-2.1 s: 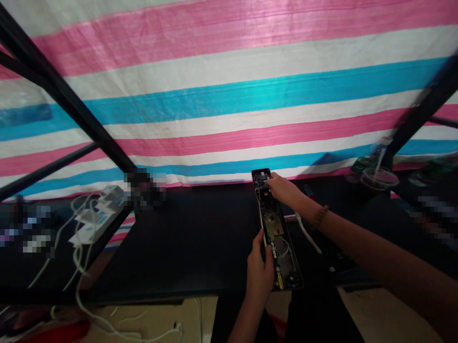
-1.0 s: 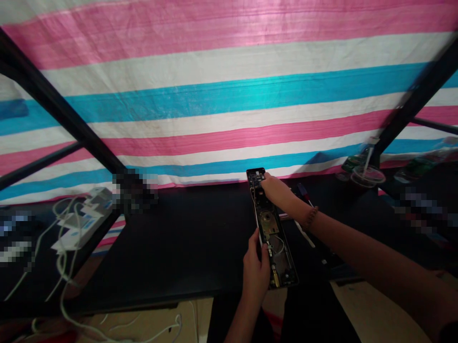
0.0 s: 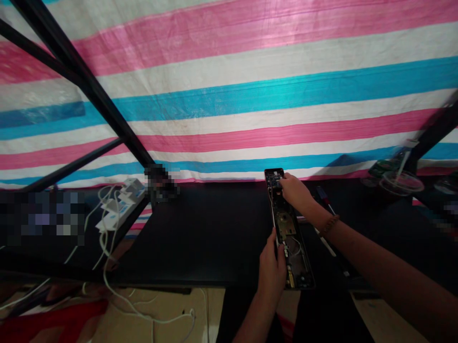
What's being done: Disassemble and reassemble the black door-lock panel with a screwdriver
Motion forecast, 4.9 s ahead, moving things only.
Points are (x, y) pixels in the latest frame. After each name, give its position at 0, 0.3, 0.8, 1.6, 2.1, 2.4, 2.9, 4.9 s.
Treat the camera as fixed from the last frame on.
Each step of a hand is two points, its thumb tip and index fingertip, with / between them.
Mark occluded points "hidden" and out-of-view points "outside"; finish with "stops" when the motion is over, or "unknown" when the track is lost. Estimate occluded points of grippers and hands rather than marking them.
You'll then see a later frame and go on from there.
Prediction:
black metal back plate: (341, 261) (341, 261) (341, 261) (341, 261) (331, 234) (331, 235) (332, 236) hidden
white lock cable: (318, 232) (317, 231) (317, 233) (287, 230) (285, 229) (285, 226) (289, 229) (295, 200)
left hand: (280, 246)/(276, 229) (280, 245)/(277, 229) (280, 246)/(277, 229) (280, 245)/(272, 230) (280, 258)/(281, 244) (276, 252)/(277, 236) (282, 257)/(286, 240) (285, 234)/(288, 222)
right hand: (284, 187)/(281, 188) (283, 186)/(283, 188) (286, 190)/(283, 186) (322, 238)/(314, 234) (340, 255)/(339, 243) (353, 261)/(348, 249) (349, 263)/(347, 256) unknown

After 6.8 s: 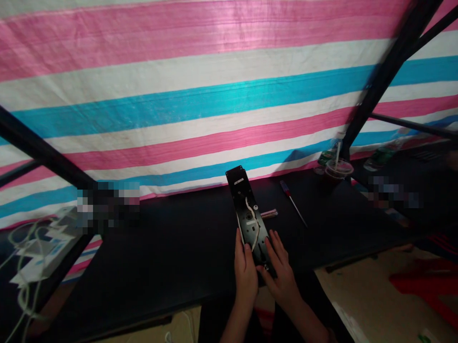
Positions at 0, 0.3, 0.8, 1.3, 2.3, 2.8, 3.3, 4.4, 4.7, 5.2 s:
left hand: (245, 241)/(239, 229) (243, 240)/(240, 228) (246, 235)/(239, 221) (247, 234)/(242, 219) (249, 235)/(237, 220) stops
right hand: (261, 264)/(264, 240) (259, 265)/(260, 239) (262, 274)/(255, 254) (263, 272)/(255, 256) (262, 270)/(258, 269) (259, 271)/(256, 269) (262, 272)/(258, 272) (263, 273)/(257, 268) stops

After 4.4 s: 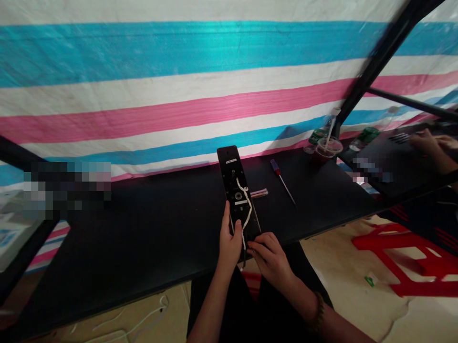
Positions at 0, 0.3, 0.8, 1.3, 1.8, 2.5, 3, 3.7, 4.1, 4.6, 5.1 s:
screwdriver with red and purple handle: (280, 175) (280, 175) (280, 175) (280, 175) (280, 175) (280, 177) (316, 212) (319, 232) (315, 239) (324, 246) (334, 256)
small screw: hidden hidden hidden hidden hidden hidden hidden (225, 230) (235, 244) (242, 269) (247, 229)
left hand: (238, 218)/(228, 201) (237, 217)/(229, 203) (238, 216)/(226, 201) (237, 217)/(227, 202) (238, 218)/(227, 202) (209, 220)/(211, 214) (194, 213)/(192, 206) (219, 230)/(217, 230) (234, 245)/(227, 244) (235, 269)/(236, 270) (243, 232)/(243, 229)
right hand: (252, 249)/(246, 246) (250, 246)/(248, 245) (253, 247)/(246, 244) (254, 247)/(249, 240) (256, 251)/(254, 253) (283, 185)/(284, 187) (305, 215)/(302, 214) (293, 231)/(282, 231) (289, 239)/(277, 239) unknown

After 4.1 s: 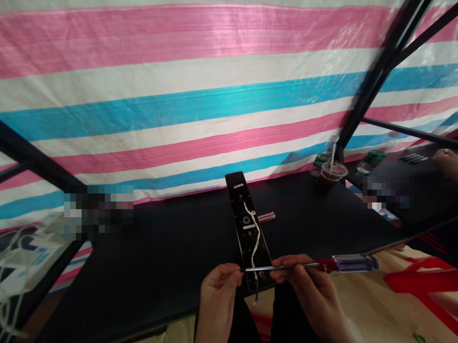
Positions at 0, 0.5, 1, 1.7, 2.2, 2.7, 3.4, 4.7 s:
screwdriver with red and purple handle: (319, 266) (327, 274) (336, 284) (263, 154) stops
small screw: (243, 271) (250, 299) (253, 254) hidden hidden hidden hidden hidden
left hand: (242, 271)/(235, 271) (243, 297)/(244, 300) (249, 256)/(250, 254) (234, 187)/(232, 184) stops

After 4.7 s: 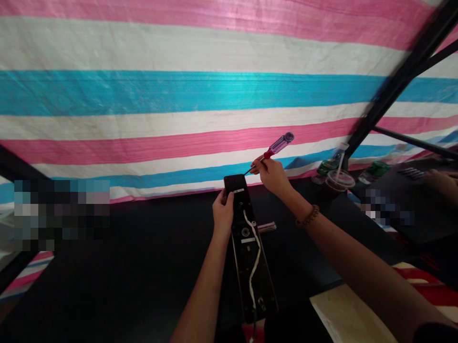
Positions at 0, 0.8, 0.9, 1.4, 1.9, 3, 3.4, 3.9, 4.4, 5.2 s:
screwdriver with red and purple handle: (266, 156) (261, 157) (259, 157) (256, 157) (254, 153) (250, 153) (252, 155) (252, 155) (268, 159) (363, 288)
left hand: (234, 191)/(231, 187) (234, 192)/(231, 186) (234, 191)/(231, 186) (234, 191)/(231, 187) (232, 192)/(231, 187) (233, 191)/(230, 187) (232, 192)/(229, 187) (232, 192)/(229, 187) (223, 191)/(226, 189) (203, 245)/(204, 244)
right hand: (253, 160)/(252, 167) (249, 164)/(247, 170) (249, 164)/(248, 170) (247, 164)/(246, 170) (244, 163)/(244, 167) (241, 163)/(243, 162) (242, 164)/(241, 160) (242, 163)/(242, 162) (256, 161)/(254, 168) (337, 276)/(322, 272)

